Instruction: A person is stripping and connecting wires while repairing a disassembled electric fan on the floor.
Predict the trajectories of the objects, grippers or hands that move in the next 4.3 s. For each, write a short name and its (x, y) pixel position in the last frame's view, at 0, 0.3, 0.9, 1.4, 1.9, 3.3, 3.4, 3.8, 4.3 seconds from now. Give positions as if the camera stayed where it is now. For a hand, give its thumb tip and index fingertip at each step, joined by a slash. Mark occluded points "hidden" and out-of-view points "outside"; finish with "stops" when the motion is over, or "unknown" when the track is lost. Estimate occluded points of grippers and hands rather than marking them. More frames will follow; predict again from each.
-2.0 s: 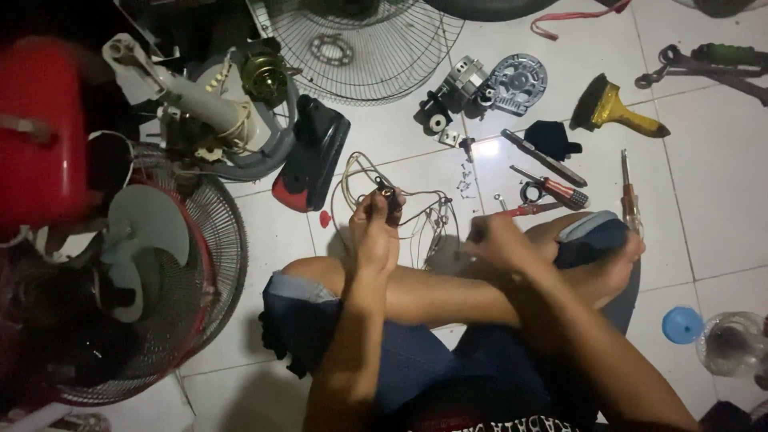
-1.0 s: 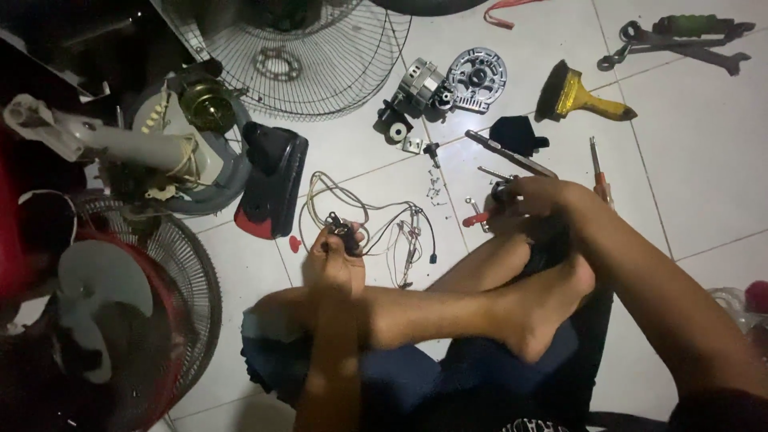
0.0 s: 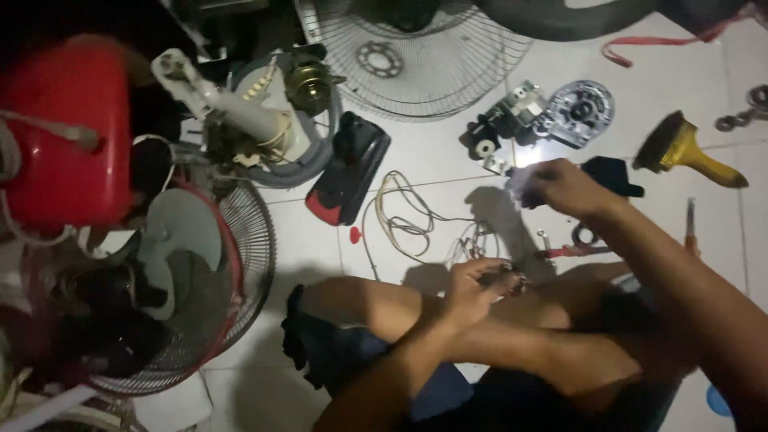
black plastic switch housing with metal ring: (510, 276) (497, 250) (499, 244) (516, 264) (516, 282) (501, 207) (497, 195) (490, 204) (486, 220)
left hand: (519, 280)/(513, 268) (506, 254)/(500, 249) (506, 242)/(501, 236) (503, 249)/(499, 239) (497, 256)/(494, 249) (486, 190)/(481, 186) (484, 178)/(479, 175) (483, 195)/(479, 192) (474, 196)/(471, 188)
right hand: (524, 183)/(517, 192) (477, 204)/(476, 197) (523, 239)/(523, 227) (517, 265)/(524, 244) (521, 275)/(523, 264) (584, 247)/(587, 237) (586, 245)/(592, 235) (574, 232)/(580, 223) (569, 234)/(576, 226)

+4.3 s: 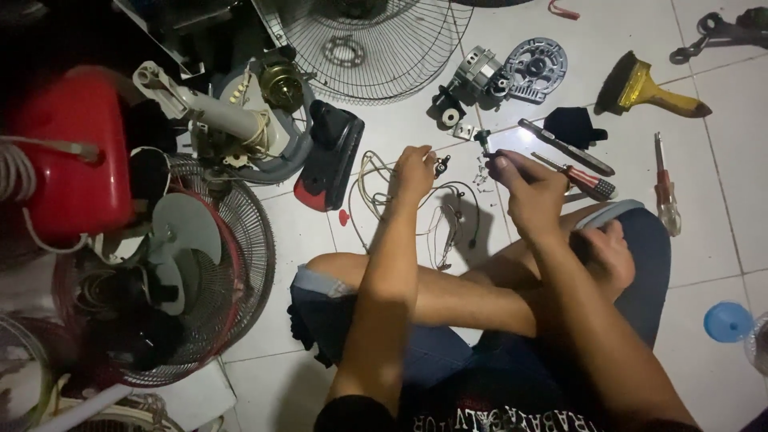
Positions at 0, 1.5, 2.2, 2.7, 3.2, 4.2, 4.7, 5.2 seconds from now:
small black switch insert: (492, 157) (485, 361) (500, 386) (500, 361) (506, 361) (506, 356) (500, 359) (496, 364)
left hand: (430, 156)/(428, 151) (487, 378)/(470, 367) (496, 393)/(476, 391) (500, 384)/(483, 385) (503, 383)/(489, 390) (504, 389)/(482, 393) (500, 392)/(478, 401) (496, 383)/(471, 405)
right hand: (498, 160)/(505, 154) (515, 352)/(514, 329) (551, 393)/(545, 367) (545, 380)/(537, 351) (539, 373)/(543, 360) (522, 362)/(520, 342) (519, 362)/(517, 341) (522, 371)/(525, 350)

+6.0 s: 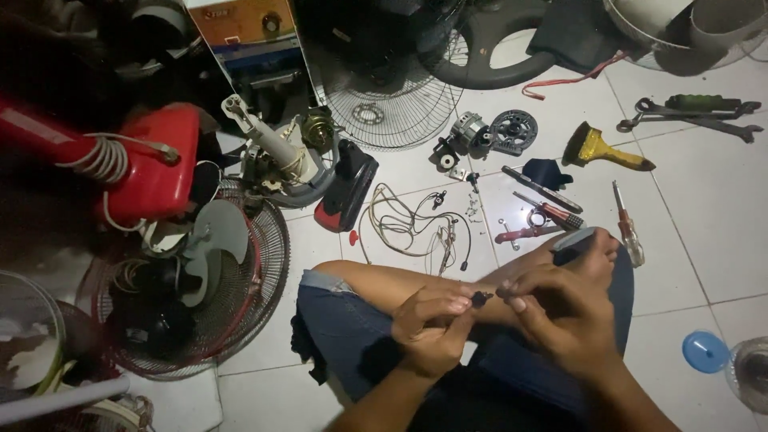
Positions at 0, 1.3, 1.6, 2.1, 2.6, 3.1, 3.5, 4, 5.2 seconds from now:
small black switch insert: (479, 299) (457, 287) (384, 255) (384, 239) (425, 180) (429, 180) (430, 178) (429, 184) (426, 183)
left hand: (476, 306)/(459, 304) (455, 297)/(437, 286) (384, 268)/(368, 254) (383, 250)/(371, 236) (417, 180)/(424, 175) (424, 180)/(429, 178) (429, 183)/(431, 176) (435, 190)/(433, 178) (428, 187)/(431, 179)
right hand: (511, 305)/(514, 290) (502, 291)/(510, 278) (525, 268)/(521, 245) (517, 249)/(517, 242) (454, 174)/(455, 169) (434, 176)/(435, 172) (438, 175)/(435, 175) (437, 184)/(439, 184) (438, 187)/(435, 185)

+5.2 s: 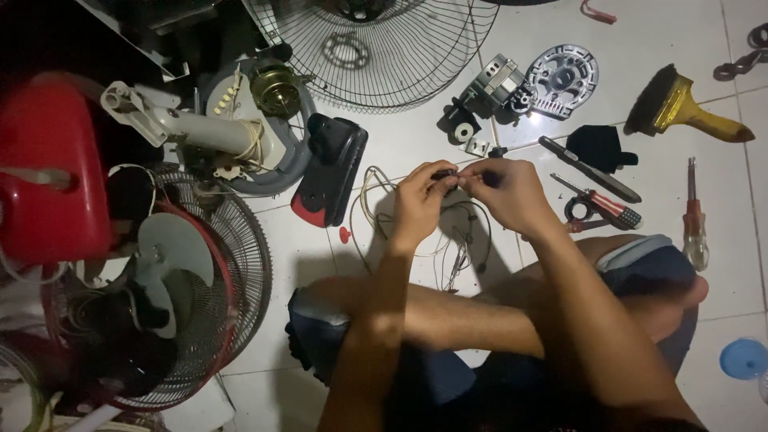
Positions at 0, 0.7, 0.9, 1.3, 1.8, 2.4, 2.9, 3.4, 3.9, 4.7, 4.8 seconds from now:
left hand: (452, 178)/(456, 168) (440, 168)/(453, 161) (439, 167)/(452, 160) (441, 167)/(452, 161) (446, 169)/(448, 154) (453, 177)/(453, 165) (458, 176)/(452, 166) (455, 176)/(451, 166) (456, 177)/(449, 167) stops
right hand: (468, 186)/(463, 179) (491, 186)/(484, 182) (489, 182)/(483, 181) (492, 183)/(486, 177) (515, 148)/(510, 136) (478, 169)/(478, 158) (468, 168)/(469, 161) (467, 170)/(470, 162) (467, 165)/(470, 160) (467, 177)/(466, 171) (467, 175)/(466, 169)

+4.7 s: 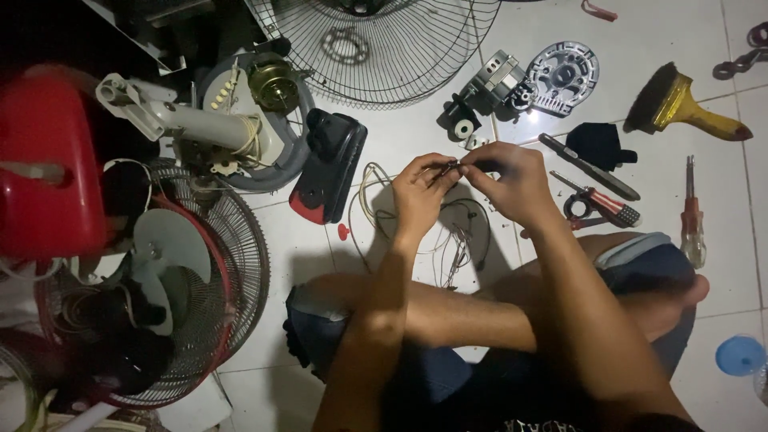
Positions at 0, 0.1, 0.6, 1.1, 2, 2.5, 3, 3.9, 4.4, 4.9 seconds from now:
small black switch insert: (455, 166) (454, 166) (456, 161) (454, 160) (456, 164) (455, 163) (452, 162) (452, 162) (470, 188) (548, 333)
left hand: (459, 173)/(449, 161) (459, 172)/(449, 160) (453, 169)/(446, 154) (446, 164)/(447, 150) (451, 167)/(451, 153) (452, 167)/(450, 154) (451, 168)/(450, 154) (452, 169)/(445, 160) (475, 196)/(466, 193) (563, 384)/(543, 380)
right hand: (466, 171)/(464, 164) (466, 169)/(464, 163) (474, 159)/(484, 149) (465, 173)/(466, 158) (469, 171)/(467, 159) (475, 167)/(468, 154) (465, 172)/(468, 153) (459, 163)/(460, 160) (482, 192)/(476, 183) (563, 362)/(553, 302)

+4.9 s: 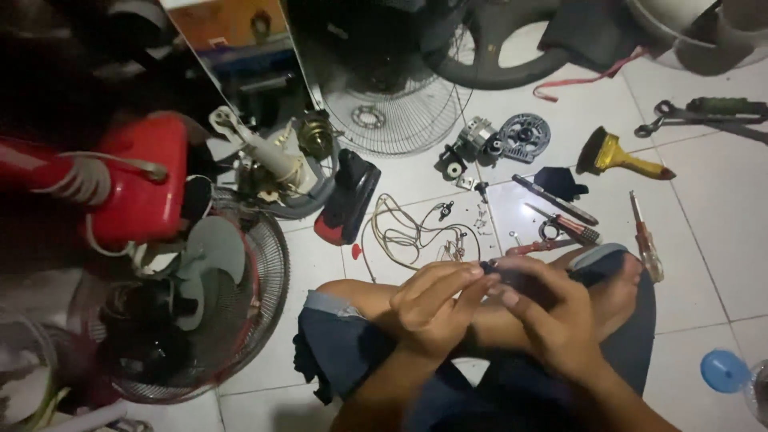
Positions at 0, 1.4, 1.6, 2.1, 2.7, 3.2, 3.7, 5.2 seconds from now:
black plastic switch housing with metal ring: (445, 210) (445, 210) (445, 210) (445, 210) (460, 221) (431, 198) (424, 269) (292, 361)
small black switch insert: (488, 266) (537, 350) (535, 357) (532, 317) hidden hidden hidden hidden
left hand: (493, 282)/(477, 269) (531, 369)/(529, 349) (529, 367)/(529, 363) (513, 333)/(518, 323) (456, 235)/(454, 222) (428, 218)/(422, 194) (433, 286)/(422, 262) (310, 369)/(291, 315)
right hand: (507, 301)/(498, 265) (542, 354)/(556, 339) (536, 365)/(548, 345) (534, 338)/(534, 312) (580, 208)/(584, 196) (626, 198)/(629, 189) (533, 266)/(533, 259) (764, 350)/(762, 353)

